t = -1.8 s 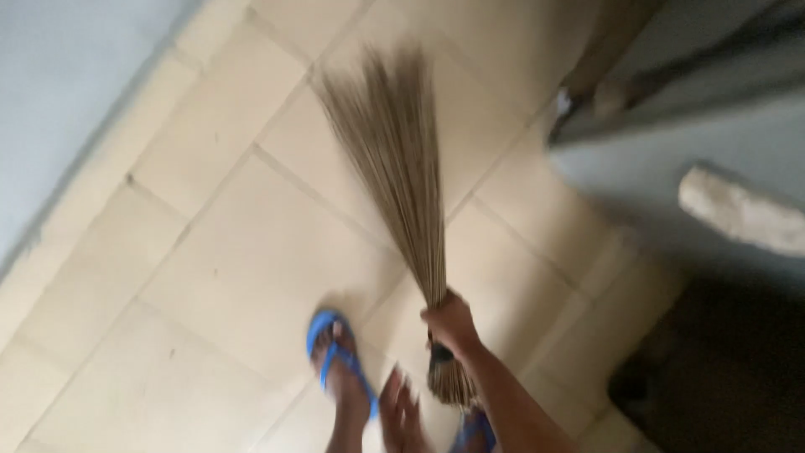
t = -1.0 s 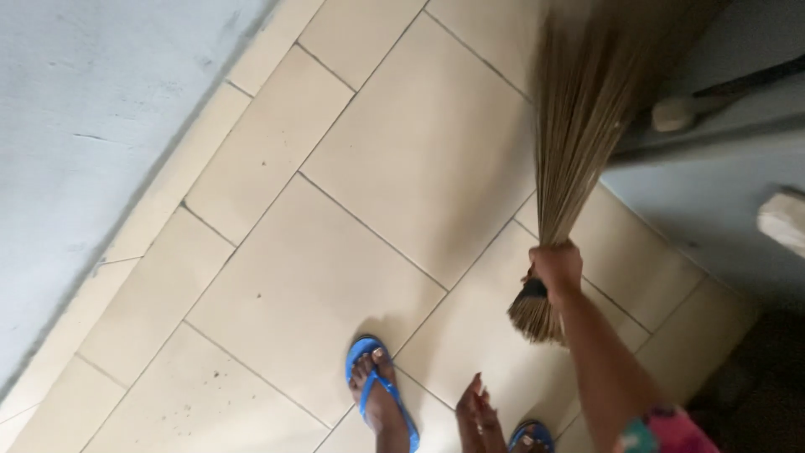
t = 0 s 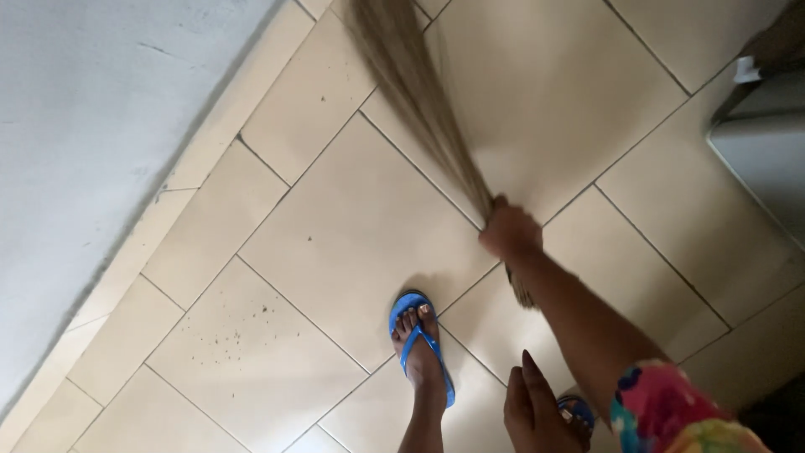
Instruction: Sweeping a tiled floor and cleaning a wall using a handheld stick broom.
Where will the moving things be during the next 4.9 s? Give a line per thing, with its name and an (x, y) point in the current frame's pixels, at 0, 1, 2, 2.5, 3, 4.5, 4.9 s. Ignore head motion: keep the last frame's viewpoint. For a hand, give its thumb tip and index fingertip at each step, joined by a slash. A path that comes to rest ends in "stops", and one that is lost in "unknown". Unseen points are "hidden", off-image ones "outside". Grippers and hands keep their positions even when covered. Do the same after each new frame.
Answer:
stick broom: (448, 145) (463, 226) (577, 247) (640, 314) (704, 350) (728, 376) (730, 360)
left hand: (526, 406)/(544, 408) (521, 364)/(545, 377) (546, 342)/(547, 353) unknown
right hand: (490, 229)/(499, 210) (516, 312)/(516, 292) (597, 360)/(601, 330) (634, 417)/(642, 394) (610, 376)/(609, 381) (679, 446)/(681, 437) (689, 417)/(691, 428)

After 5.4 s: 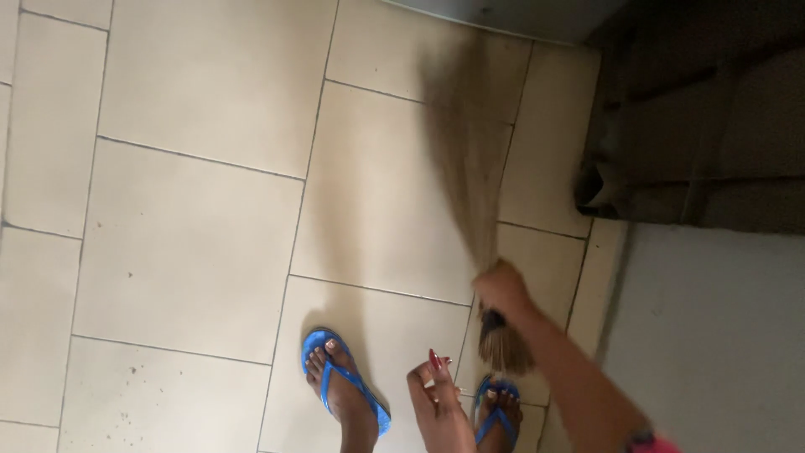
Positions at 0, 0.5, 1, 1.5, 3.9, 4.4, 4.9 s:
stick broom: (478, 208) (485, 187) (496, 198) (498, 213) (468, 180) (465, 141) (459, 121)
left hand: (436, 365)/(441, 366) (439, 374)/(443, 375) (434, 370)/(439, 370) (435, 383)/(438, 391) unknown
right hand: (484, 289)/(492, 284) (455, 260)/(463, 260) (466, 258)/(470, 261) (466, 282)/(472, 286) (485, 268)/(495, 247) (473, 236)/(479, 222) (458, 221)/(465, 210)

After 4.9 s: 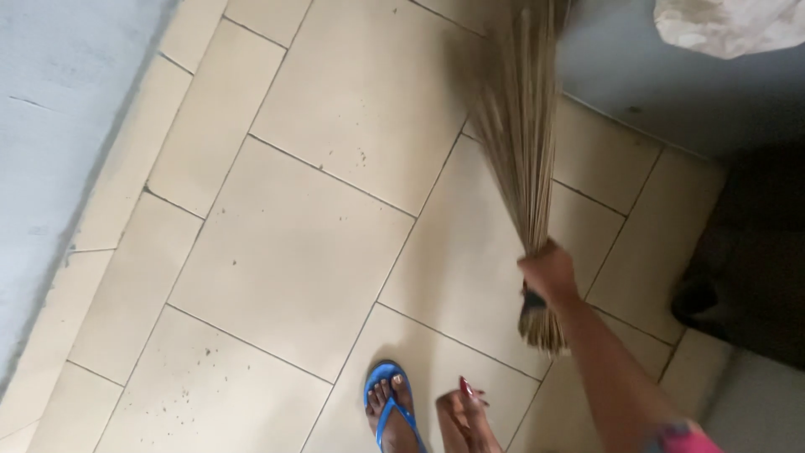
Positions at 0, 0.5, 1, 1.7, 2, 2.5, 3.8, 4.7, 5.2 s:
stick broom: (528, 176) (525, 193) (505, 229) (357, 320) (192, 389) outside outside outside (399, 149)
right hand: (519, 263)/(525, 254) (522, 287)/(534, 273) (499, 332)/(509, 304) outside/(437, 424) outside unknown

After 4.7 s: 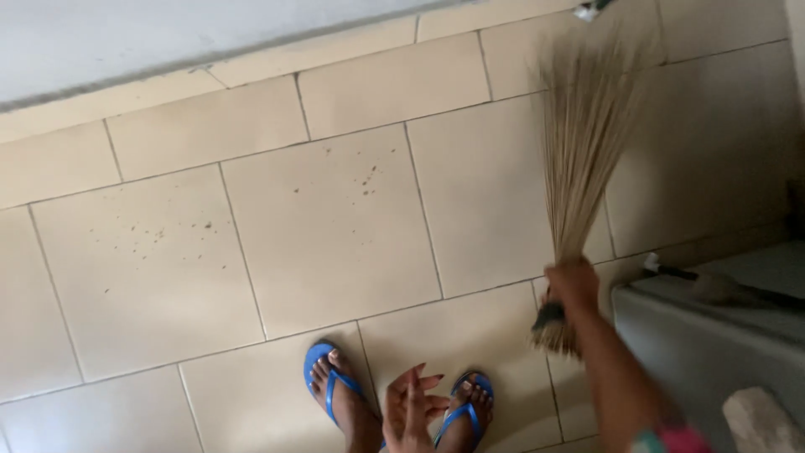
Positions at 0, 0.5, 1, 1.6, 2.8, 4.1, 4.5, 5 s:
stick broom: (576, 201) (448, 237) (423, 247) (389, 210) (355, 228) outside outside outside
left hand: (411, 379)/(416, 369) (405, 364)/(416, 360) (381, 357)/(395, 352) (301, 357)/(318, 349) (239, 379)/(249, 369) outside outside outside
right hand: (543, 271)/(551, 268) (452, 319)/(466, 297) (424, 330)/(438, 315) (384, 284)/(396, 272) (346, 299)/(358, 295) outside unknown

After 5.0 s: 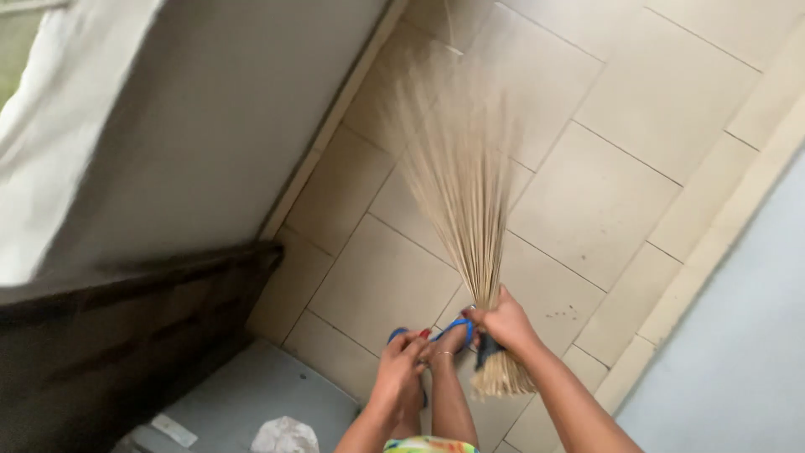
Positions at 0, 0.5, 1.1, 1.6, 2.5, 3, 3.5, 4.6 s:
stick broom: (473, 239) (382, 318) (367, 238) (404, 240) (431, 226) (318, 226) (371, 256) (409, 206)
dark wooden door: (119, 352) (119, 352) (119, 352) (119, 352) outside (189, 430) (169, 394) (317, 175)
left hand: (420, 337)/(425, 334) (366, 368)/(365, 359) (332, 313)/(321, 303) (291, 270)/(273, 257) (270, 310)/(253, 299) (276, 312)/(260, 302) (256, 308)/(240, 290) (299, 258)/(273, 249)
right hand: (477, 314)/(482, 299) (431, 366)/(437, 347) (401, 278)/(404, 264) (428, 288)/(426, 277) (488, 233)/(477, 214) (365, 192)/(352, 191) (421, 233)/(412, 230) (452, 247)/(452, 232)

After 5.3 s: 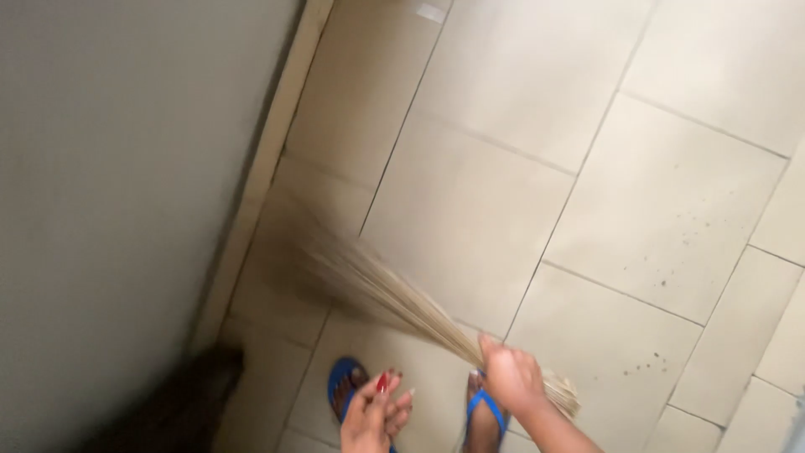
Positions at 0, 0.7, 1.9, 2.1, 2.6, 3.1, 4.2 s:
stick broom: (421, 317) (541, 242) (450, 179) (408, 195) (453, 160) (441, 256) (603, 254)
left hand: (383, 379)/(384, 371) (426, 284)/(443, 290) (406, 273)/(421, 276) (397, 280)/(411, 283) (395, 267)/(402, 267) (390, 243)/(406, 247) (431, 289)/(452, 304)
right hand: (492, 350)/(492, 337) (595, 308)/(595, 297) (448, 259)/(461, 242) (429, 264)/(439, 246) (470, 237)/(481, 225) (489, 324)/(494, 301) (510, 282)/(510, 281)

